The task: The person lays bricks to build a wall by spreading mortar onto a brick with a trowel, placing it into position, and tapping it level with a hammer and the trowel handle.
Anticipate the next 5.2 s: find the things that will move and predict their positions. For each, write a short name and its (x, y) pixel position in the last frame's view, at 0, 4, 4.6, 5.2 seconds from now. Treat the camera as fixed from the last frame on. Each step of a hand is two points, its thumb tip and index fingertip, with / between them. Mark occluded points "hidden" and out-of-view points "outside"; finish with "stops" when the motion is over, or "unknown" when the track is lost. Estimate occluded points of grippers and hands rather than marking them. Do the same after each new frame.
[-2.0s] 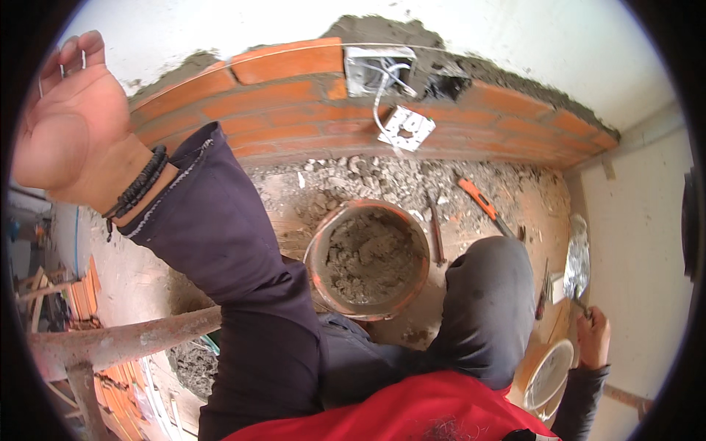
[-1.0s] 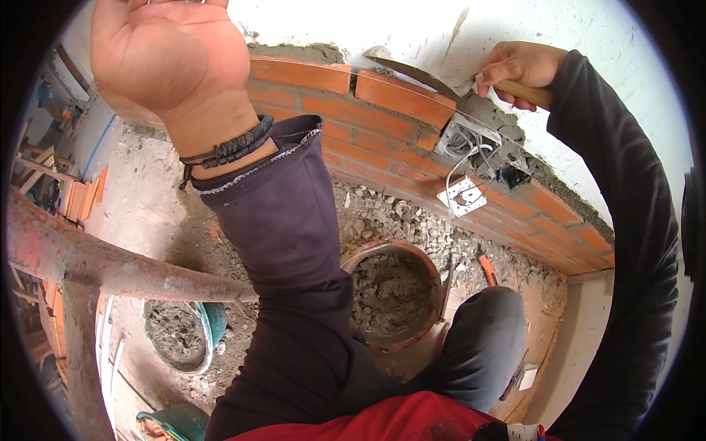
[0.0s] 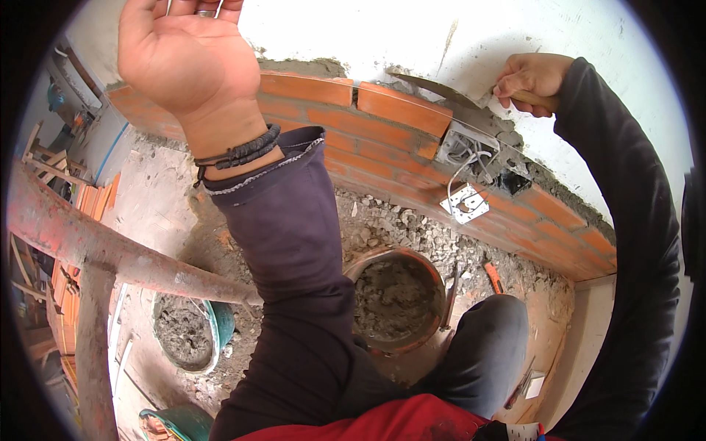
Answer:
steel trowel with wooden handle: (452, 95) (430, 288) (476, 113) (492, 85)
left hand: outside outside/(279, 8) (392, 119)/(356, 98) (422, 123)/(375, 98)
right hand: (495, 92)/(512, 106) (472, 300)/(477, 294) (522, 119)/(534, 134) (541, 144)/(542, 129)

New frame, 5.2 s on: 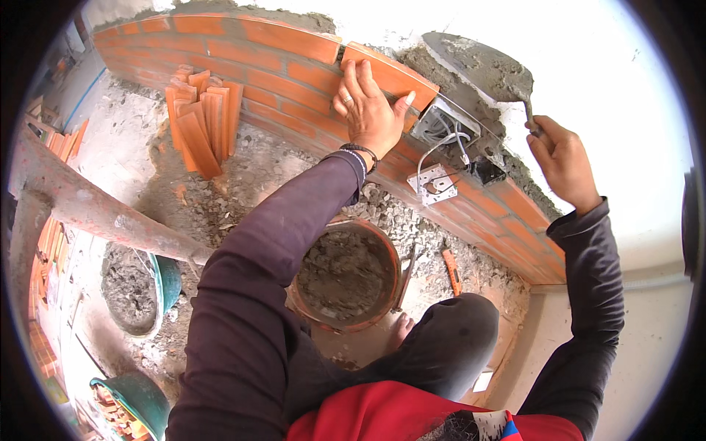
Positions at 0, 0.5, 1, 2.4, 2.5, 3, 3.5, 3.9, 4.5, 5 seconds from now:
steel trowel with wooden handle: (491, 72) (470, 70) (485, 65) (419, 44) (417, 42) (408, 34) (434, 35) (466, 81) (468, 80) (485, 77)
right hand: (530, 139)/(533, 125) (506, 129)/(511, 122) (518, 131)/(525, 122) (458, 88)/(462, 92) (455, 83)/(460, 90) (446, 69)/(456, 78) (475, 87)/(481, 91) (498, 132)/(506, 137) (498, 131)/(504, 137) (517, 135)/(522, 137)

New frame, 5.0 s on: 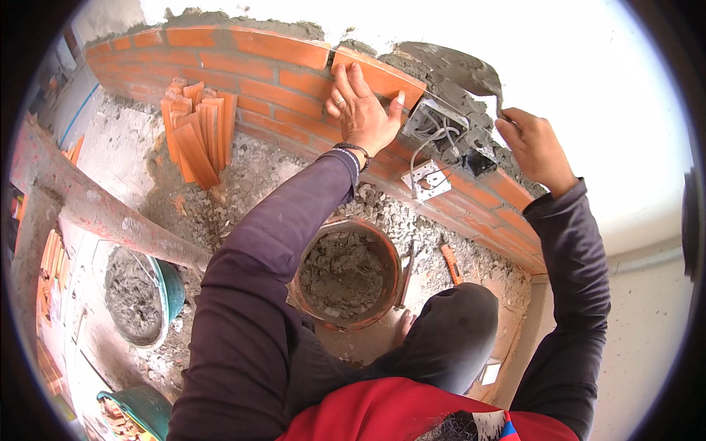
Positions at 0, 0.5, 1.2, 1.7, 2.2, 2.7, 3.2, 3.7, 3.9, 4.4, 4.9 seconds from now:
steel trowel with wooden handle: (466, 72) (490, 105) (494, 86) (496, 77) (397, 246) (393, 271) (387, 283) (391, 274) (423, 224) (398, 44) (378, 20)
left hand: (398, 97)/(354, 64) (397, 96)/(353, 64) (397, 96)/(350, 64) (391, 94)/(353, 63) (335, 64)/(323, 50) (327, 56)/(313, 42) (313, 49)/(295, 37) (290, 50)/(271, 41) (281, 55)/(261, 48) (298, 64)/(277, 56) (331, 72)/(312, 59)
right hand: (500, 124)/(507, 126) (531, 136)/(538, 138) (535, 116)/(540, 122) (534, 125)/(539, 128) (446, 244)/(445, 234) (436, 257)/(436, 252) (425, 288)/(426, 283) (419, 292)/(412, 284) (442, 258)/(436, 251) (429, 77)/(443, 92) (410, 54)/(428, 56)

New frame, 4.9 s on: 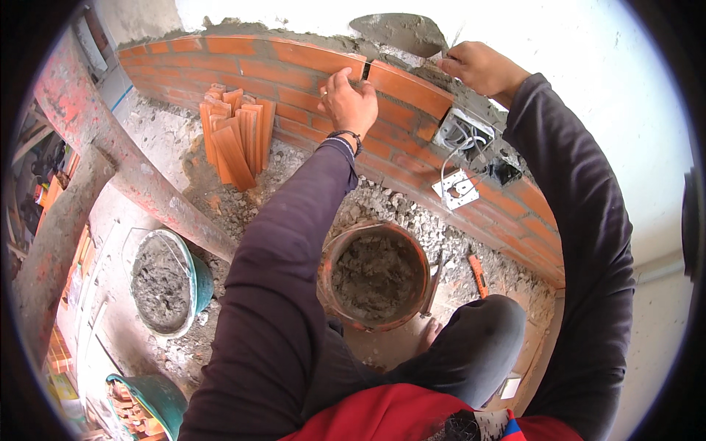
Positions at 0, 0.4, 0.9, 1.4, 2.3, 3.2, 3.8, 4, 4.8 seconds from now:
steel trowel with wooden handle: (408, 35) (416, 38) (410, 49) (401, 39) (412, 50) (426, 62) (439, 62) (458, 71) (449, 56)
left hand: (366, 84)/(348, 71) (380, 86)/(356, 71) (382, 85)/(356, 69) (384, 85)/(356, 70) (384, 85)/(356, 69) (381, 86)/(355, 70) (379, 85)/(356, 70) (380, 85)/(358, 70) (368, 83)/(349, 70)
right hand: (438, 67)/(454, 69) (444, 67)/(460, 73) (438, 66)/(456, 74) (431, 67)/(446, 71) (442, 69)/(454, 74) (455, 62)/(483, 78) (471, 59)/(498, 75) (486, 70)/(508, 80) (486, 70)/(501, 76)

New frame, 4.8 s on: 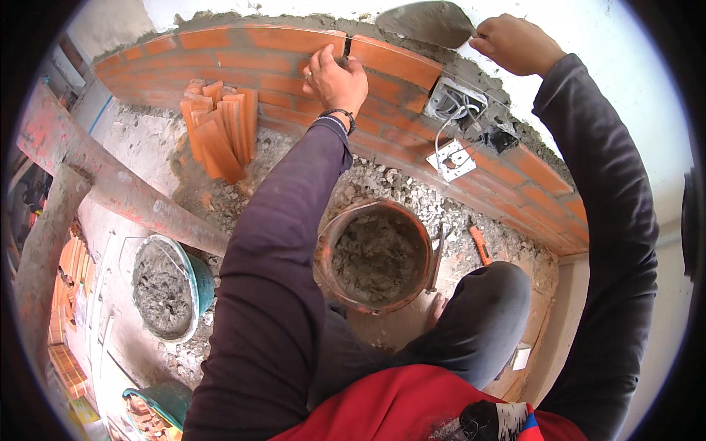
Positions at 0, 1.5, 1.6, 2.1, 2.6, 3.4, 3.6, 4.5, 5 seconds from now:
steel trowel with wooden handle: (434, 24) (434, 57) (444, 58) (388, 37) (453, 64) (447, 160) (424, 241) (462, 242) (399, 246)
left hand: (350, 60)/(329, 47) (341, 62)/(320, 51) (341, 62)/(319, 52) (342, 62)/(321, 52) (337, 66)/(318, 55) (355, 64)/(347, 42) (378, 69)/(376, 46) (360, 39)/(352, 41) (330, 60)/(319, 43)
right hand: (474, 37)/(490, 42) (469, 46)/(494, 72) (480, 50)/(503, 77) (426, 21)/(451, 44) (493, 55)/(516, 80) (500, 189)/(507, 205) (463, 243)/(476, 256) (493, 257)/(492, 250) (433, 205)/(422, 196)

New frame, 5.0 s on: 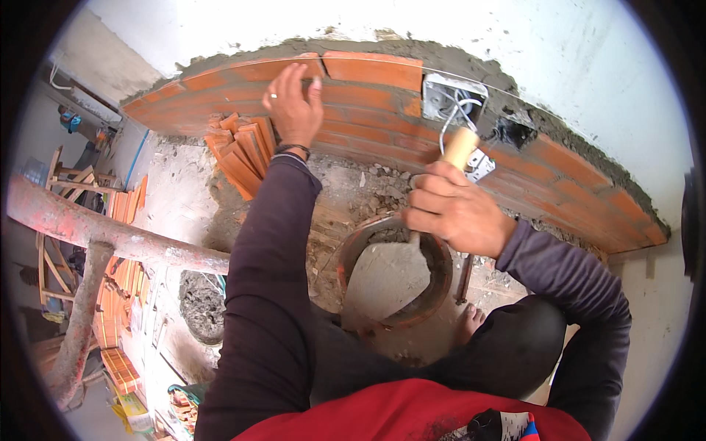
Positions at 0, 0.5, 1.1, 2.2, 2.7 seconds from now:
steel trowel with wooden handle: (394, 270) (370, 227) (364, 210) (344, 202) (353, 205)
left hand: (317, 81)/(303, 66) (358, 99)/(338, 70) unknown
right hand: (433, 223)/(418, 216) (380, 169)/(367, 172) (386, 154)/(367, 157) (371, 150)/(350, 150) (378, 150)/(360, 151)

